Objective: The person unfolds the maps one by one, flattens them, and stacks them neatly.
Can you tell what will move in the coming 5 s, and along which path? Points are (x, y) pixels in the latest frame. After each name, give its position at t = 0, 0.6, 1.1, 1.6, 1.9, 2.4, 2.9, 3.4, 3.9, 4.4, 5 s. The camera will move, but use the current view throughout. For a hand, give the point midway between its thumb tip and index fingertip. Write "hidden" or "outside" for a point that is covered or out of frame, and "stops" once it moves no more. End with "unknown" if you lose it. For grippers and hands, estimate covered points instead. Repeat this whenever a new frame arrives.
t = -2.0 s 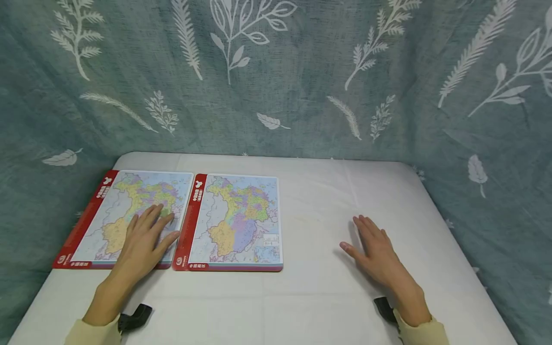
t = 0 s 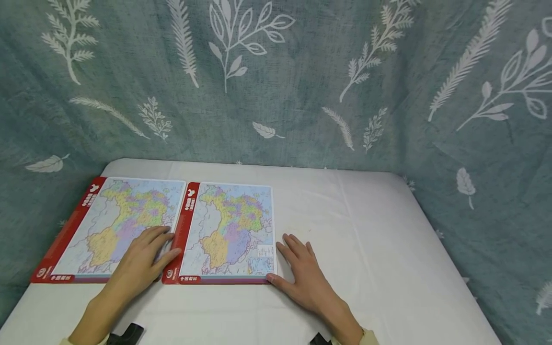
red-edged folding map of China: (223, 232) (223, 232) (225, 235) (226, 234) (226, 233) (227, 232) (228, 231) (233, 229) (240, 227) (248, 226) (263, 223)
right hand: (280, 256) (279, 261) (282, 273) (282, 275) (280, 271) (282, 270) (285, 268) (294, 261) (304, 260) (317, 260) (339, 255)

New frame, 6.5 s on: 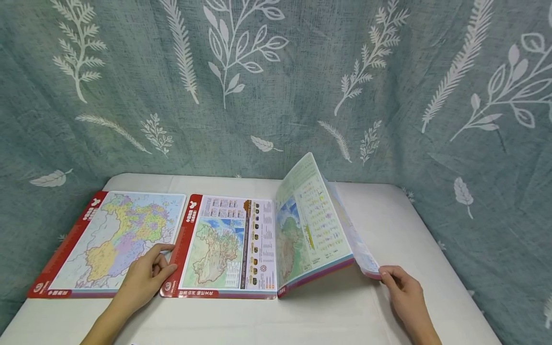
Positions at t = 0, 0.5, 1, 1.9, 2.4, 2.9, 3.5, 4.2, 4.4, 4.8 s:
red-edged folding map of China: (282, 234) (286, 235) (288, 238) (294, 239) (297, 240) (301, 241) (307, 244) stops
right hand: (382, 266) (394, 265) (399, 266) (415, 265) (425, 266) (437, 272) (452, 278) stops

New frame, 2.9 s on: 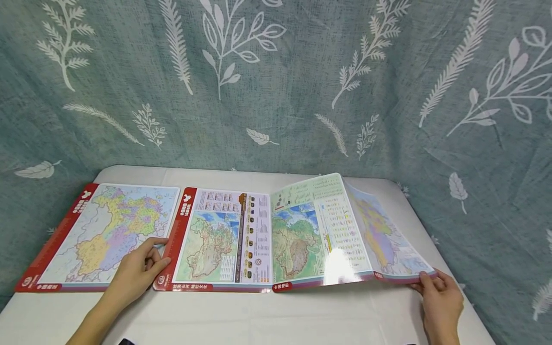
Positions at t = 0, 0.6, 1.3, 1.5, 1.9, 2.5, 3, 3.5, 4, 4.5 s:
right hand: (430, 267) (445, 272) (448, 272) (448, 273) (447, 273) (446, 272) (445, 268) (445, 269) (424, 260) (376, 251)

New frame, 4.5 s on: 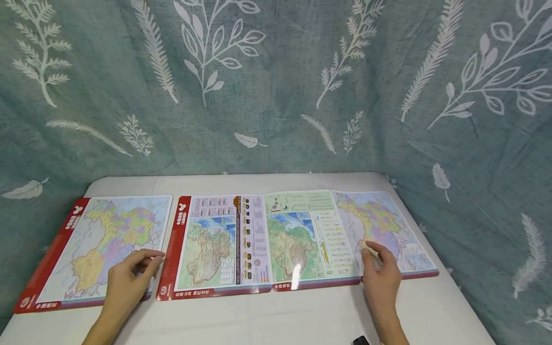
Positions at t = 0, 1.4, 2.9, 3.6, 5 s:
left hand: (173, 253) (169, 251) (138, 244) (119, 243) (54, 260)
right hand: (369, 243) (275, 245) (217, 258) (186, 265) (163, 272)

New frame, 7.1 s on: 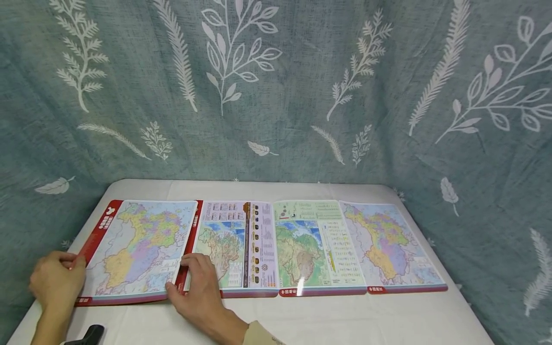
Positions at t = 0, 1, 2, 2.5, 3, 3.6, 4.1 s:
red-edged folding map of China: (135, 251) (149, 254) (163, 251) (170, 250) (179, 248) (190, 248) (197, 247)
left hand: (87, 254) (104, 254) (126, 253) (134, 253) (144, 253) (155, 255) (163, 254)
right hand: (184, 270) (202, 268) (217, 267) (225, 264) (233, 261) (243, 261) (250, 261)

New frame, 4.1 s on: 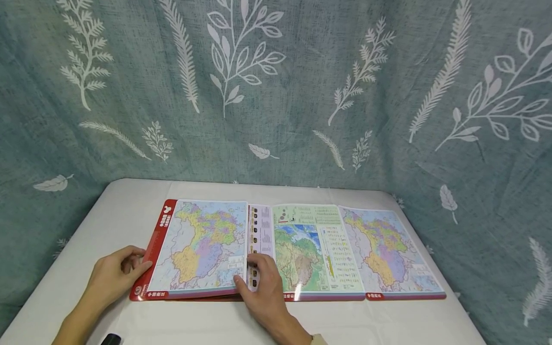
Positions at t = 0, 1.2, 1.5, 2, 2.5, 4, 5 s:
red-edged folding map of China: (195, 248) (211, 249) (214, 248) (218, 247) stops
left hand: (161, 255) (177, 258) (180, 258) (184, 259) (186, 259) (187, 260) (188, 273)
right hand: (249, 264) (266, 266) (269, 266) (272, 265) (275, 265) (273, 267) (270, 274)

